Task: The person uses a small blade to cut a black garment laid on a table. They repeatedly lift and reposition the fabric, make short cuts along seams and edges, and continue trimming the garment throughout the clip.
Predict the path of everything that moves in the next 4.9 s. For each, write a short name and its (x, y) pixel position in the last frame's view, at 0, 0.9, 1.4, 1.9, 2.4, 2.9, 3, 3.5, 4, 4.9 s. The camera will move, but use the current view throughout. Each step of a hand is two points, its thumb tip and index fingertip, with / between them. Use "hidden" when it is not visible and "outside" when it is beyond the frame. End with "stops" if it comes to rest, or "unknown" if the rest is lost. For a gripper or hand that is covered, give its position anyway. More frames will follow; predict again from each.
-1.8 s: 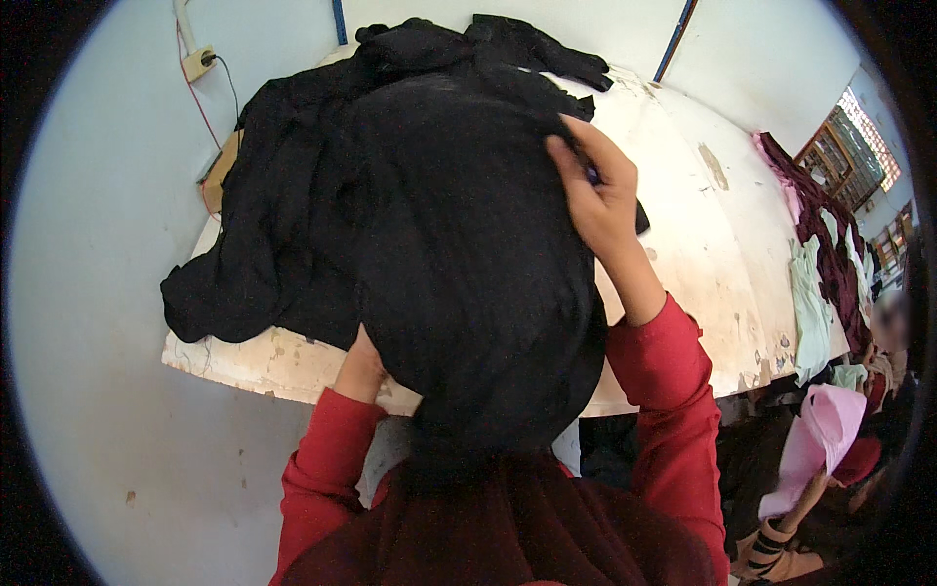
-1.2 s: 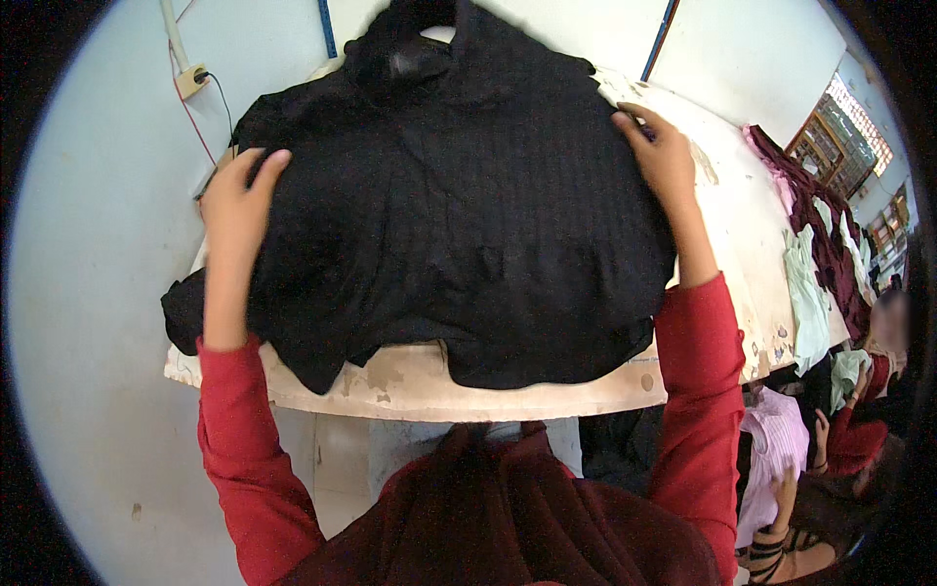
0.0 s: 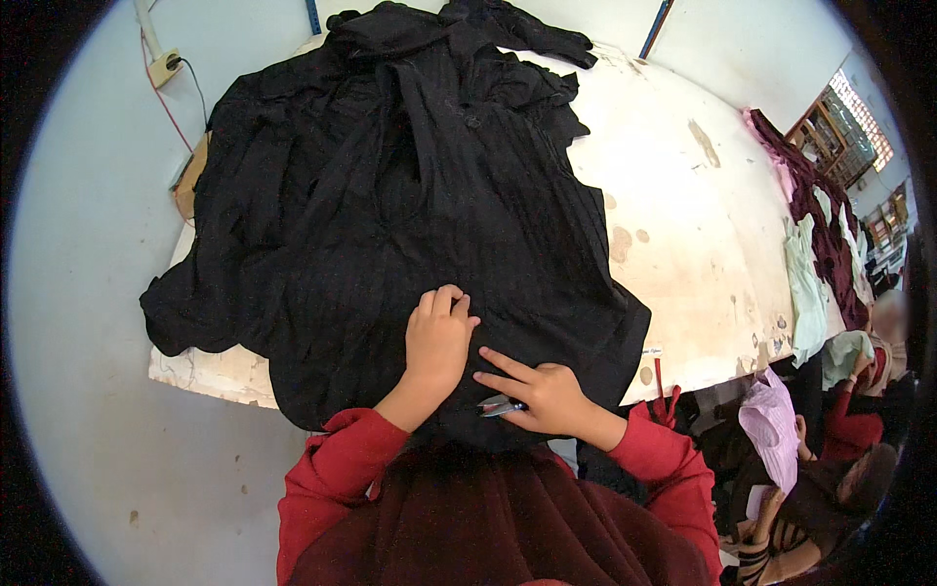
blue thread snips: (502, 406) (499, 298) (518, 291) (512, 297) (482, 303) (494, 298) (485, 302) (475, 303) (471, 304) (509, 308)
left hand: (474, 322)/(465, 299) (462, 293)/(459, 293) (377, 259)/(360, 234) (445, 308)/(441, 305) (441, 302)/(439, 302) (435, 297)/(431, 299) (434, 297)/(430, 297) (437, 297)/(432, 299) (432, 292)/(433, 294) (449, 328)/(432, 302)
right hand: (502, 413)/(480, 377) (488, 309)/(492, 294) (500, 298)/(507, 283) (494, 309)/(501, 289) (470, 313)/(476, 297) (479, 309)/(482, 290) (471, 314)/(475, 295) (465, 313)/(471, 298) (462, 315)/(468, 300) (490, 321)/(497, 299)

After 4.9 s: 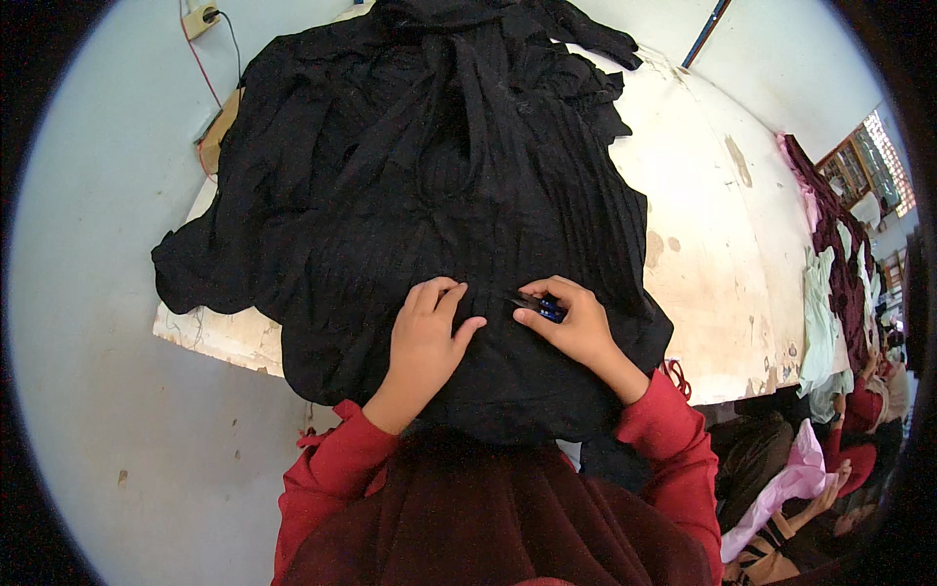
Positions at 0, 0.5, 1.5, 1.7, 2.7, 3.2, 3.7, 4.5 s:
blue thread snips: (537, 305) (498, 299) (503, 291) (497, 295) (495, 288) (494, 285) (503, 284) (489, 298)
left hand: (475, 318)/(461, 290) (449, 290)/(447, 293) (446, 307)/(439, 292) (437, 296)/(434, 292) (437, 293)/(434, 291) (409, 283)/(410, 280) (424, 308)/(420, 292) (428, 299)/(423, 294)
right hand: (517, 316)/(526, 294) (485, 310)/(490, 287) (485, 303)/(496, 282) (480, 306)/(485, 285) unknown

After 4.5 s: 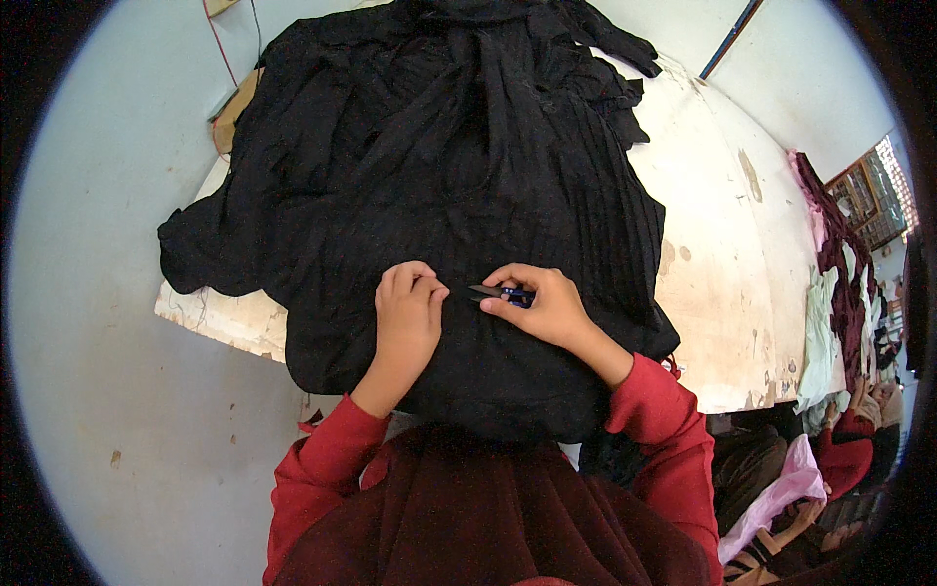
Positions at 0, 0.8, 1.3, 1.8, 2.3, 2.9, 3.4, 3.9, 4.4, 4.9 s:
blue thread snips: (502, 294) (475, 294) (498, 279) (510, 284) (534, 311) (527, 382) (528, 387) (531, 381) (498, 308) (500, 309)
left hand: (440, 292)/(435, 287) (434, 286)/(432, 284) (355, 256)/(350, 244) (386, 289)/(398, 302) (413, 304)/(427, 330) (488, 331)/(480, 299) (441, 295)/(441, 284) (457, 307)/(454, 300) (455, 297)/(451, 294) (452, 295)/(448, 293)
right hand: (481, 308)/(489, 285) (460, 299)/(470, 288) (478, 287)/(489, 270) (487, 295)/(497, 274) (514, 331)/(520, 287) (519, 395)/(507, 360) (523, 398)/(510, 367) (521, 395)/(510, 364) (487, 317)/(494, 300) (487, 314)/(493, 301)

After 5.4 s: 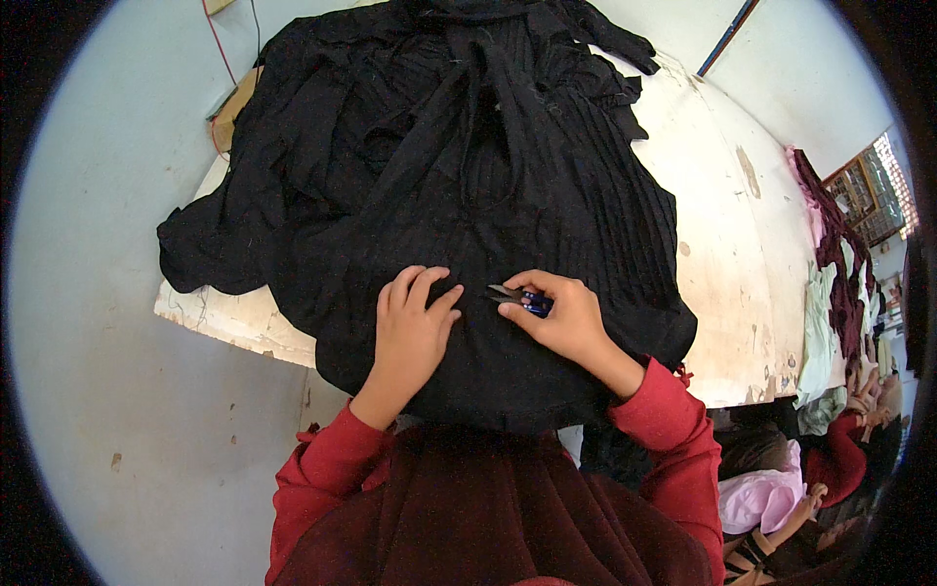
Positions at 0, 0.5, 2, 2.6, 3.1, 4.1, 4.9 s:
blue thread snips: (521, 299) (490, 301) (517, 301) (505, 303) (476, 301) (526, 295) (501, 321)
left hand: (453, 314)/(456, 291) (442, 292)/(437, 286) (450, 308)/(449, 285) (432, 291)/(424, 294) (423, 283)/(419, 291) (461, 363)/(459, 345) (461, 372)/(471, 350)
right hand: (502, 309)/(511, 288) (475, 312)/(481, 293) (498, 314)/(504, 288) (487, 320)/(486, 294) (460, 312)/(464, 290) (506, 307)/(507, 280) (490, 332)/(494, 309)

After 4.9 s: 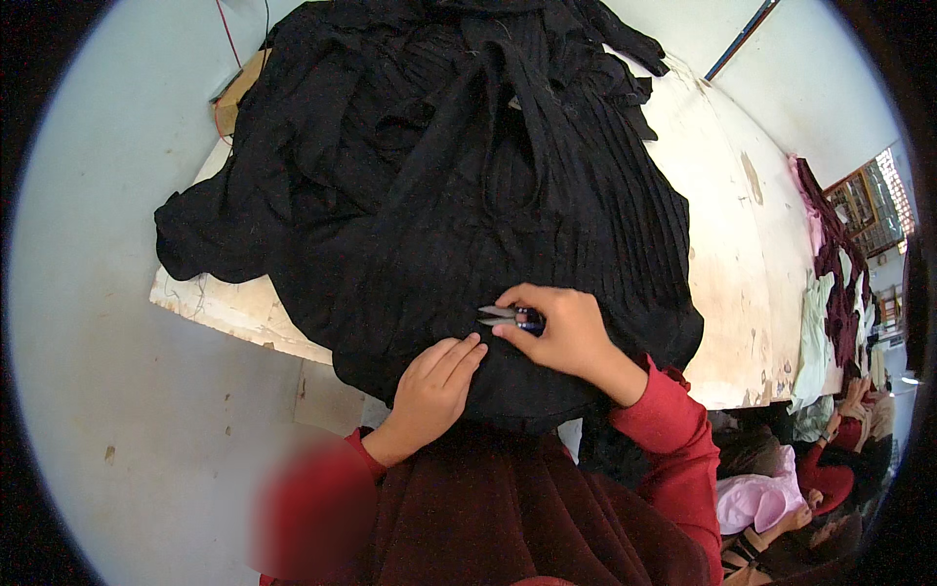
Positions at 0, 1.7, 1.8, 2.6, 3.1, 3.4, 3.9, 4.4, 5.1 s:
black pleated garment: (512, 237) (517, 250) (522, 241) (527, 237) (527, 238) (526, 236) (532, 241) (531, 246) (531, 249)
blue thread snips: (511, 318) (543, 235) (531, 218) (536, 243) (545, 233) (557, 231) (572, 288) (559, 297) (560, 296)
left hand: (468, 368)/(479, 346) (463, 227)/(485, 211) (459, 233)/(474, 202) (487, 269)/(495, 226) (486, 269)/(495, 226) (497, 258)/(489, 222) (489, 260)/(488, 274) (493, 268)/(488, 283) (496, 273)/(486, 290)
right hand: (499, 328)/(503, 305) (533, 241)/(528, 202) (522, 222)/(522, 199) (531, 253)/(538, 234) (541, 244)/(546, 219) (532, 241)/(528, 206) (545, 292)/(561, 251) (538, 300)/(555, 274) (541, 296)/(557, 276)

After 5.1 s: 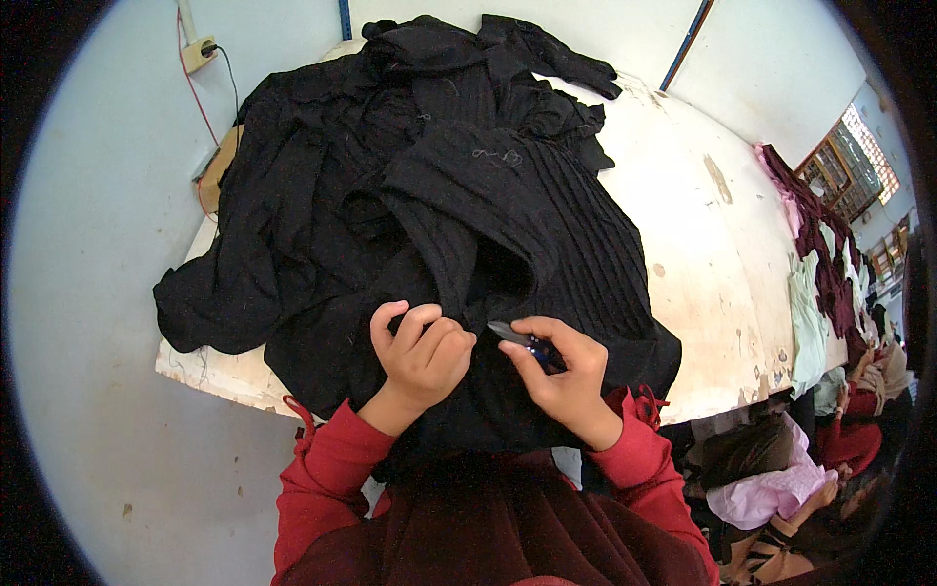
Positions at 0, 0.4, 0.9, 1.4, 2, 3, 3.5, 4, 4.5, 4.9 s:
blue thread snips: (523, 340) (528, 338) (512, 334) (515, 336) (521, 326) (533, 327) (509, 321) (531, 322) (525, 328) (507, 320)
right hand: (506, 342)/(518, 322) (512, 344)/(521, 321) (500, 345)/(513, 320) (503, 347)/(513, 324) (509, 327)/(489, 307) (502, 338)/(496, 315) (487, 326)/(482, 310) (512, 337)/(519, 301) (510, 339)/(519, 318) (491, 331)/(489, 307)

